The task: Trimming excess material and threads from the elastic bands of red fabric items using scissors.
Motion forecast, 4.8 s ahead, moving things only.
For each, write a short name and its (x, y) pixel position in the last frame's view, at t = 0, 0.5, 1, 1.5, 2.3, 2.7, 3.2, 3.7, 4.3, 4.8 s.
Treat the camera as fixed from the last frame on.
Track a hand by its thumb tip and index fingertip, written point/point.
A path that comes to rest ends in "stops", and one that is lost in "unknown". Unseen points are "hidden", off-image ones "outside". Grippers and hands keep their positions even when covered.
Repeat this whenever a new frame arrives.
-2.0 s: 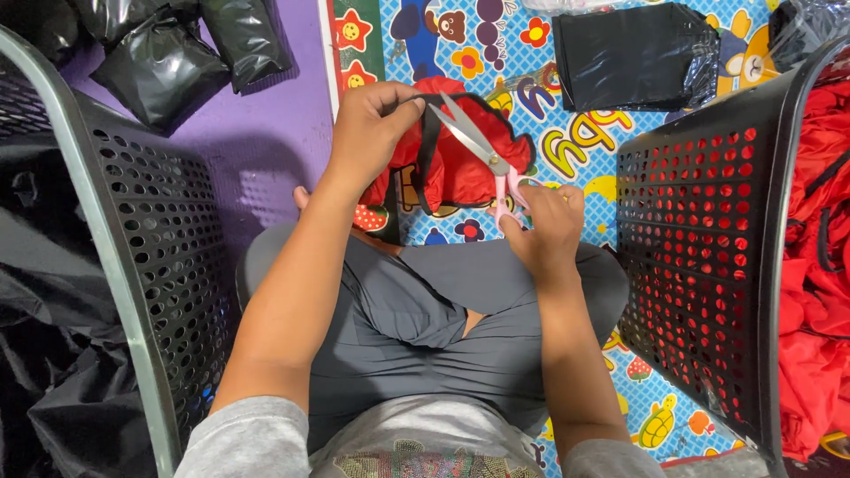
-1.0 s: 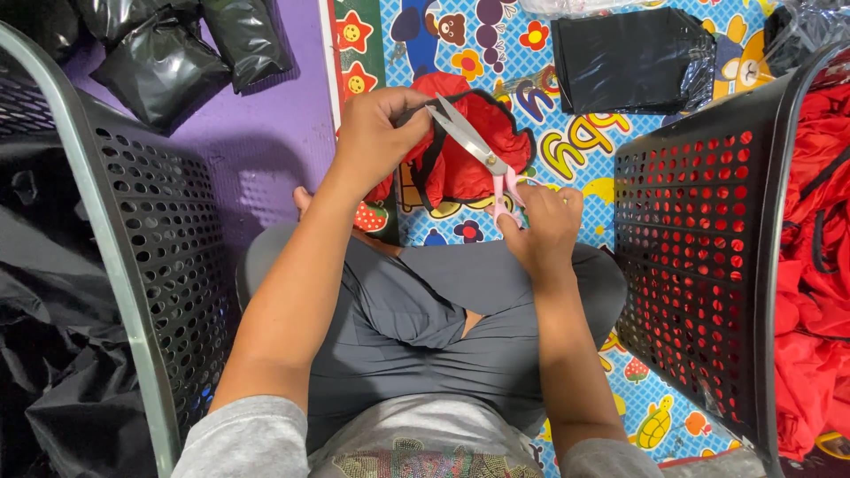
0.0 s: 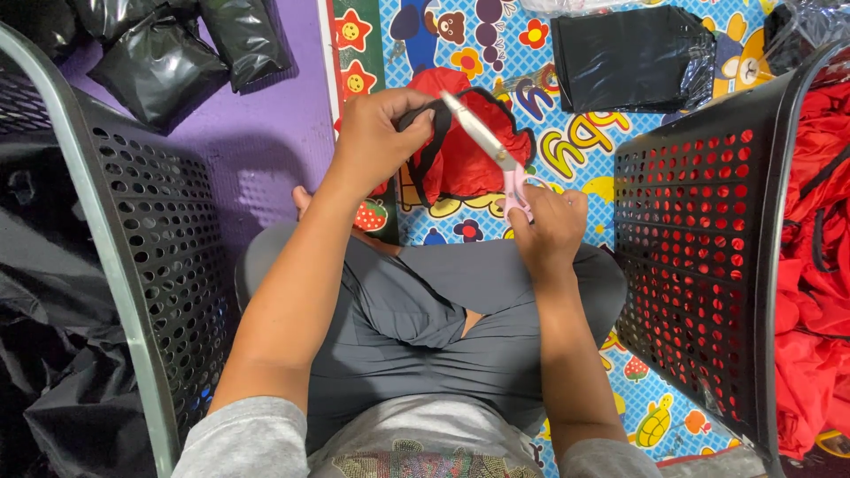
pink-handled scissors: (502, 157) (496, 160) (497, 159) (509, 154) (498, 165) (500, 165) (496, 168) (508, 161) (491, 172) (493, 169)
red fabric cover with black elastic: (449, 141) (447, 140) (445, 143) (438, 111) (427, 81) (426, 79) (425, 81) (430, 86) stops
left hand: (427, 120)/(434, 112) (425, 113)/(433, 98) (428, 117)/(435, 104) (427, 110)/(431, 96) (424, 108)/(433, 95) (414, 104)/(429, 95) (415, 110)/(428, 97) (417, 109)/(427, 96) (416, 102)/(413, 108) (420, 95)/(415, 115)
right hand: (518, 202)/(523, 186) (507, 209)/(517, 189) (509, 208)/(518, 187) (506, 211)/(525, 188) (503, 216)/(515, 193) (514, 211)/(521, 196) (507, 218)/(517, 195) (520, 210)/(526, 194) (507, 218)/(516, 198) (510, 215)/(516, 198)

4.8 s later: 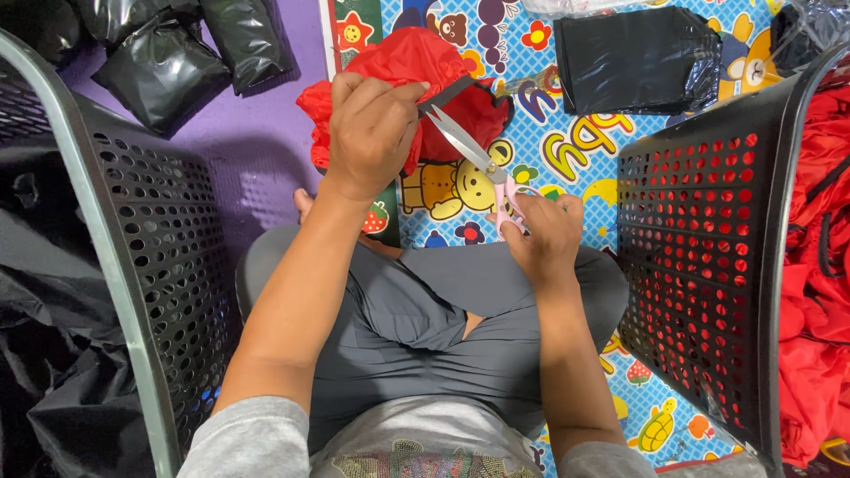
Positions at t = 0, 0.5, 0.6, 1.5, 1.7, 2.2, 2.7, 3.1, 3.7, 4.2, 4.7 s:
pink-handled scissors: (493, 170) (499, 169) (512, 162) (490, 162) (490, 161) (494, 161) (596, 124) (562, 147) (549, 94) stops
red fabric cover with black elastic: (428, 88) (429, 87) (431, 89) (446, 138) (447, 138) (448, 138) (456, 134) (455, 132) (449, 131) (459, 115) (462, 88)
left hand: (418, 96)/(413, 116) (412, 94)/(416, 115) (419, 98)/(426, 101) (423, 117)/(433, 109) (424, 118)/(431, 111) (423, 119)/(432, 110) (427, 111)/(429, 98) (419, 111)/(429, 104) (416, 109)/(442, 97) (433, 131)/(450, 114) (410, 65)/(415, 84)
right hand: (510, 216)/(516, 199) (515, 210)/(519, 199) (519, 214)/(527, 201) (508, 211)/(518, 192) (509, 210)/(517, 192) (515, 205)/(519, 194) (559, 175)/(583, 173) (549, 183)/(568, 179) (558, 133)/(564, 126) (487, 118)/(481, 117) (497, 118)/(503, 121)

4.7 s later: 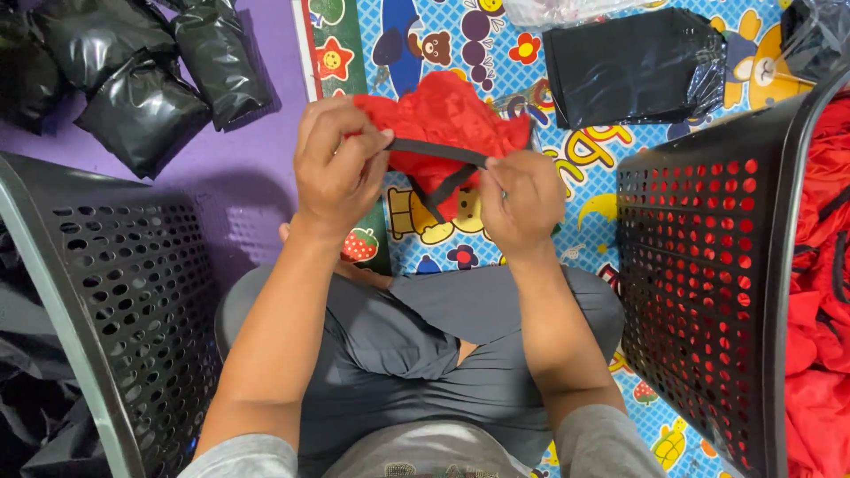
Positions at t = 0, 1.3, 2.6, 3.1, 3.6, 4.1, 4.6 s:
red fabric cover with black elastic: (441, 137) (449, 193) (450, 196) stops
left hand: (383, 120)/(389, 139) (384, 143)/(389, 150) (393, 166)/(411, 171) (392, 176)/(415, 177) (409, 172)/(413, 173) (397, 160)/(397, 171) (387, 183)/(412, 176)
right hand: (481, 162)/(487, 164) (530, 158)/(527, 161) (516, 154)/(503, 160) (515, 151)/(497, 162) (505, 161)/(488, 169) (519, 155)/(509, 170) (511, 156)/(500, 168)

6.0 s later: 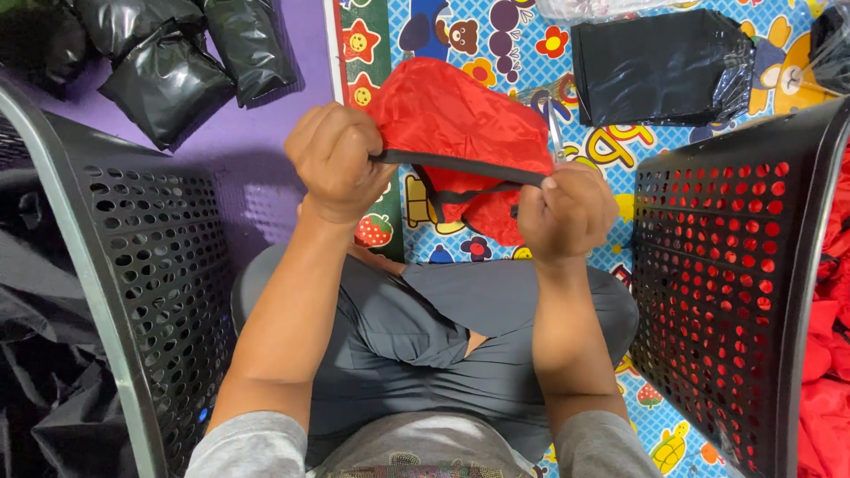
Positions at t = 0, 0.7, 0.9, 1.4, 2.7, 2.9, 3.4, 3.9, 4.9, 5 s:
red fabric cover with black elastic: (462, 143) (462, 176) (466, 199) (466, 194) (466, 177) (475, 165) (470, 154) (462, 127) (484, 128) (483, 127)
left hand: (380, 104)/(371, 157) (442, 176)/(430, 155) (431, 153)/(432, 166) (395, 160)/(431, 164) (424, 141)/(423, 134) (411, 105)/(404, 123) (394, 92)/(390, 64) (397, 115)/(388, 62) (456, 161)/(461, 113) (451, 156)/(455, 109)
right hand: (559, 169)/(543, 182) (496, 171)/(485, 169) (512, 166)/(503, 171) (533, 160)/(519, 172) (505, 167)/(518, 164) (532, 169)/(532, 197) (505, 184)/(510, 216) (472, 178)/(489, 172) (468, 167)/(465, 154) (482, 161)/(472, 165)

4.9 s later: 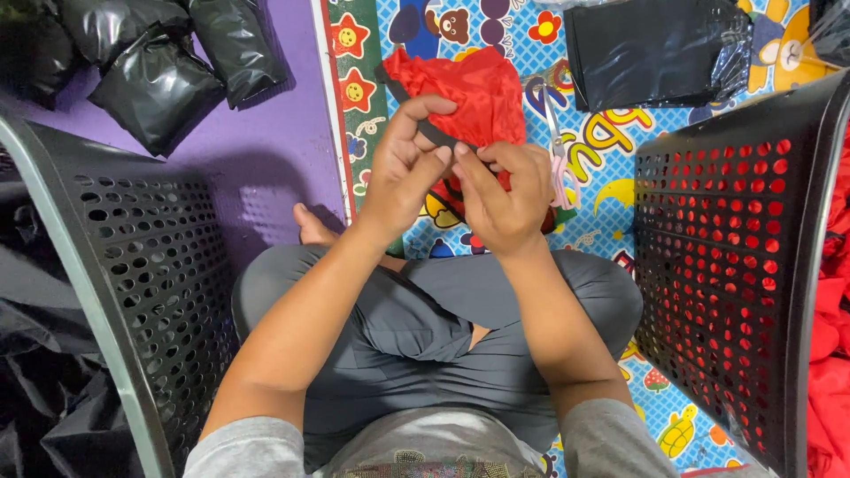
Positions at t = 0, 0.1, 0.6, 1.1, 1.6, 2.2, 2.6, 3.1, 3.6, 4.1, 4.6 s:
red fabric cover with black elastic: (471, 117) (470, 115) (475, 119) (474, 119) (472, 119) (469, 119) (449, 146) (457, 170) (464, 174) (455, 169) (469, 166)
left hand: (445, 151)/(448, 102) (440, 146)/(441, 98) (447, 152)/(452, 103) (443, 155)/(447, 106) (444, 157)/(450, 108) (446, 159)/(453, 118) (430, 133)/(432, 137) (417, 119)/(413, 139) (417, 166)/(436, 136) (426, 126)/(423, 131) (394, 126)/(390, 133)
right hand: (456, 157)/(452, 144) (471, 151)/(461, 155) (481, 158)/(470, 169) (481, 158)/(479, 174) (480, 157)/(476, 163) (483, 162)/(478, 167) (489, 153)/(480, 147) (517, 147)/(505, 151) (542, 134)/(525, 145) (479, 152)/(491, 140) (555, 168)/(557, 170)

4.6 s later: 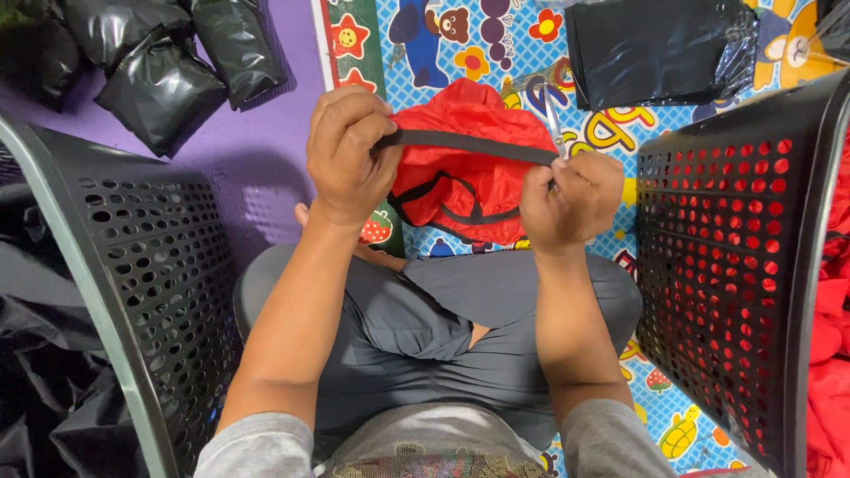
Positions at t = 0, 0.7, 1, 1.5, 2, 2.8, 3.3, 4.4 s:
red fabric cover with black elastic: (469, 159) (473, 180) (463, 192) (466, 197) (483, 231) (500, 229) (470, 222) (455, 265)
left hand: (394, 120)/(389, 127) (413, 175)/(403, 142) (419, 240)/(381, 182) (403, 246)/(414, 260) (432, 279)/(435, 283) (414, 281)/(422, 288) (425, 284)/(435, 284) (471, 321)/(477, 312)
right hand: (556, 161)/(557, 164) (546, 222)/(551, 188) (557, 255)/(557, 197) (562, 290)/(548, 270) (573, 275)/(556, 309) (626, 278)/(600, 318) (517, 330)/(535, 320) (544, 299)/(533, 312)

